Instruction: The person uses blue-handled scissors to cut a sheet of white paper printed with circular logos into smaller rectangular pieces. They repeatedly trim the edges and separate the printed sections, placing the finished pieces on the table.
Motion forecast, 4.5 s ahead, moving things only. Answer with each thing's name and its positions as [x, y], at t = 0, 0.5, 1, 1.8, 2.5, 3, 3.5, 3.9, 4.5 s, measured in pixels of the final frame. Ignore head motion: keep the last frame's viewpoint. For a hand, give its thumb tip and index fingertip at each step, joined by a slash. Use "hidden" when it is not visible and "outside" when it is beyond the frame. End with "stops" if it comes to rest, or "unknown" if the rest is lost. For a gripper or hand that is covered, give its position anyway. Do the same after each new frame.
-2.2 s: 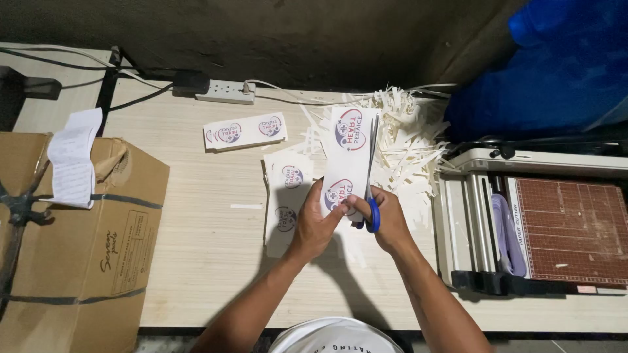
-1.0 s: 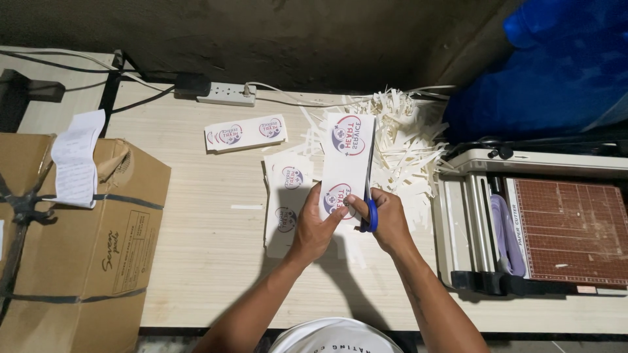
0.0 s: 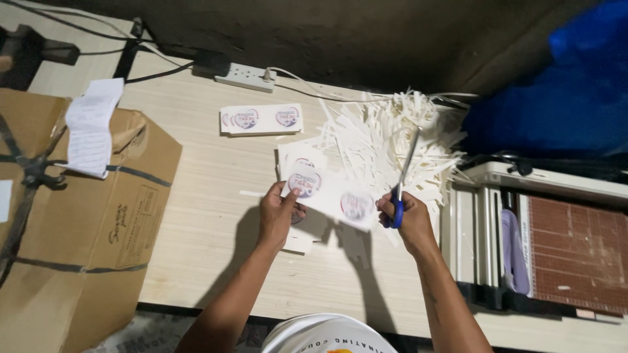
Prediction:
blue-handled scissors: [400, 189] [373, 218] [372, 223] [370, 216] [384, 197] [377, 214] [358, 228] [361, 227] [370, 218]
white paper strip with two logos: [330, 195] [260, 119] [259, 124] stops
white paper strip with two logos: [299, 169] [299, 169] [299, 169] [309, 188] [328, 193] [311, 191] [314, 182] [316, 182] [328, 188]
left hand: [298, 190]/[300, 187] [237, 131]/[238, 128] [247, 140]/[225, 132] [290, 196]/[279, 182] [329, 208]/[321, 202] [338, 195]/[333, 188] [346, 181]/[342, 171] [348, 181]/[345, 173] [357, 194]/[354, 185]
right hand: [380, 201]/[381, 203] [359, 229]/[375, 236] [362, 233]/[378, 240] [366, 233]/[377, 235] [362, 208]/[365, 207] [358, 228]/[358, 223] [341, 246]/[345, 244] [345, 242]/[348, 247] [351, 231]/[354, 236]

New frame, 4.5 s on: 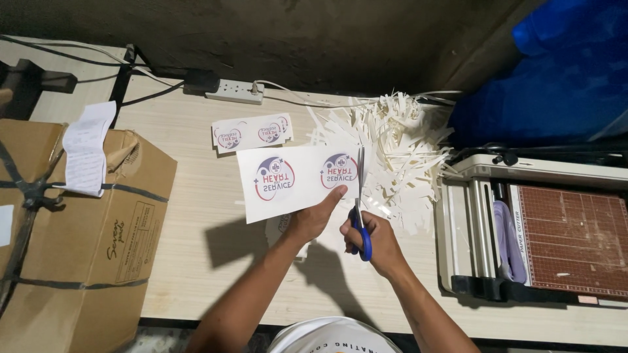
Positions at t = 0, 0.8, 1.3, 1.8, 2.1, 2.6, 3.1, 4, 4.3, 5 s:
blue-handled scissors: [359, 214] [362, 211] [390, 189] [369, 203] [350, 229] [351, 225] [352, 222] [358, 212] [362, 206] [366, 200]
white paper strip with two logos: [303, 178] [306, 178] [335, 171] [330, 150] [322, 133] [325, 135] [329, 135] [338, 145] [341, 152] [343, 158]
left hand: [343, 190]/[341, 182] [346, 190]/[346, 184] [337, 214]/[335, 215] [336, 188]/[333, 186] [328, 170]/[325, 166] [333, 171]/[330, 168] [335, 171]/[331, 166] [343, 182]/[336, 185] [346, 190]/[337, 192] [347, 197]/[345, 193]
right hand: [341, 227]/[346, 232] [344, 223]/[351, 231] [367, 205]/[370, 202] [350, 215]/[353, 213] [334, 245]/[338, 243] [336, 239]/[340, 243] [337, 238]/[341, 244] [340, 226]/[347, 234] [343, 218]/[348, 225] [344, 211]/[352, 222]

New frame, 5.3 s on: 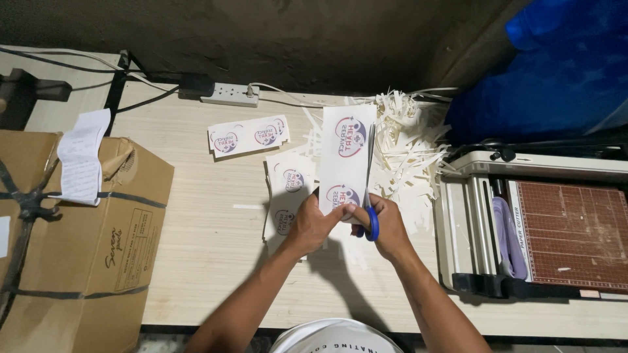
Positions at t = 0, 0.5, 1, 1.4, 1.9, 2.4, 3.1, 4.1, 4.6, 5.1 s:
blue-handled scissors: [369, 194] [371, 190] [373, 187] [383, 178] [421, 173] [374, 192] [347, 228] [352, 220] [355, 214] [382, 200]
white paper strip with two logos: [345, 168] [347, 172] [350, 174] [351, 178] [347, 179] [308, 189] [287, 175] [297, 177] [301, 181] [309, 177]
left hand: [346, 206]/[341, 201] [348, 211]/[348, 201] [351, 212]/[347, 199] [347, 215]/[340, 205] [302, 184]/[303, 169] [348, 202]/[346, 192] [331, 176]/[329, 173] [338, 182]/[337, 178] [343, 189]/[341, 187] [343, 201]/[340, 191]
right hand: [348, 205]/[347, 210] [349, 199]/[348, 200] [352, 196]/[351, 198] [363, 191]/[368, 195] [394, 186]/[401, 188] [349, 205]/[351, 205] [331, 244]/[334, 244] [333, 234]/[339, 239] [337, 227]/[343, 234] [362, 211]/[360, 208]

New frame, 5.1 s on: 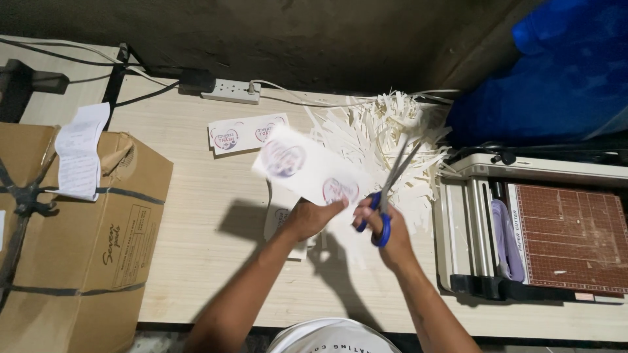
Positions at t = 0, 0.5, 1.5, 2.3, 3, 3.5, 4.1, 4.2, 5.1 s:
blue-handled scissors: [384, 198] [386, 193] [351, 224] [356, 216] [357, 213] [366, 201] [369, 198] [370, 195] [374, 188]
white paper strip with two logos: [310, 175] [347, 162] [327, 130] [337, 140] [338, 143] [345, 155] [348, 161] [347, 163] [351, 169]
left hand: [344, 199]/[341, 189] [354, 205]/[344, 188] [334, 172]/[328, 159] [341, 181]/[334, 167] [343, 185]/[335, 170] [348, 196]/[341, 185] [349, 200]/[340, 191] [350, 203]/[343, 191] [353, 208]/[349, 194]
right hand: [364, 209]/[361, 206] [362, 204]/[367, 204] [336, 239]/[340, 243] [338, 230]/[344, 236] [340, 226]/[346, 234] [346, 215]/[349, 220] [348, 209]/[352, 217] [349, 206]/[351, 212] [353, 195]/[354, 199]

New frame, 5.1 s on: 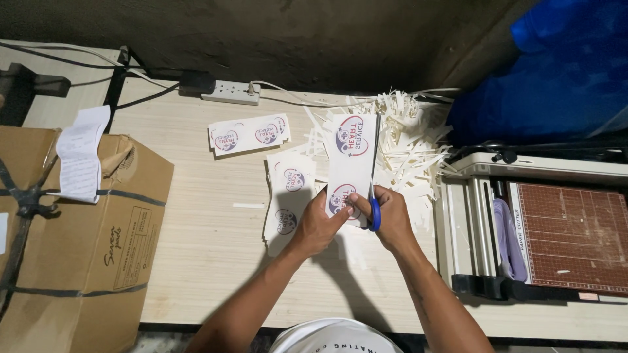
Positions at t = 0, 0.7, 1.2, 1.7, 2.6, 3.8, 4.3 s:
blue-handled scissors: [373, 188] [371, 219] [382, 200] [364, 221] [357, 217] stops
white paper strip with two logos: [349, 169] [320, 207] [303, 199] [243, 138] [246, 125] [247, 130] [247, 130]
white paper strip with two logos: [289, 200] [289, 200] [289, 200] [289, 200] [289, 200] [293, 187] [289, 191]
left hand: [352, 208]/[348, 194] [313, 189]/[313, 184] [284, 204]/[284, 196] [229, 147]/[228, 146] [257, 154]/[257, 112] [279, 197]/[267, 193] [271, 196]/[263, 186]
right hand: [352, 195]/[353, 199] [358, 241]/[361, 236] [364, 210]/[371, 210] [362, 239]/[373, 235] [362, 235]/[368, 231] [357, 233]/[367, 229] [354, 233]/[366, 228]

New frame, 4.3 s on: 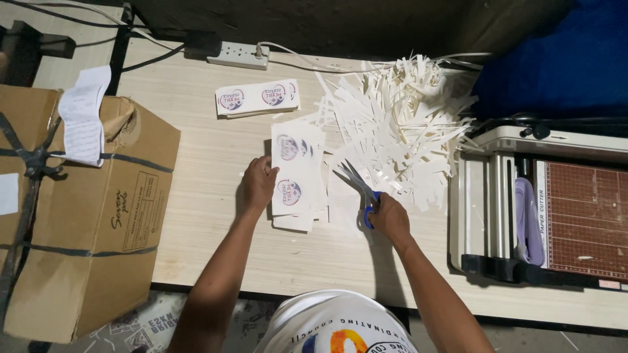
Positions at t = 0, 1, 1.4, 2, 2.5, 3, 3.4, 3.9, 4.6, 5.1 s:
blue-handled scissors: [366, 194] [369, 186] [348, 209] [351, 204] [356, 199] [361, 193] [364, 192] [389, 179] [376, 195] [354, 213]
white paper strip with two logos: [291, 171] [299, 171] [278, 152] [283, 152] [290, 153] [297, 158] [300, 156] [345, 153] [323, 136] [316, 123]
left hand: [279, 170]/[272, 160] [336, 183]/[332, 179] [328, 157]/[327, 151] [334, 159]/[332, 155] [339, 164]/[338, 159] [346, 170]/[344, 163] [347, 171]/[345, 164] [341, 199]/[348, 190] [335, 164]/[328, 152] [331, 159]/[326, 141]
right hand: [365, 212]/[378, 208] [348, 198]/[353, 197] [331, 227]/[338, 224] [336, 219]/[339, 225] [337, 215]/[344, 219] [343, 207]/[348, 213] [345, 206]/[352, 214] [366, 195]/[373, 193] [355, 210]/[359, 207] [336, 230]/[342, 229]

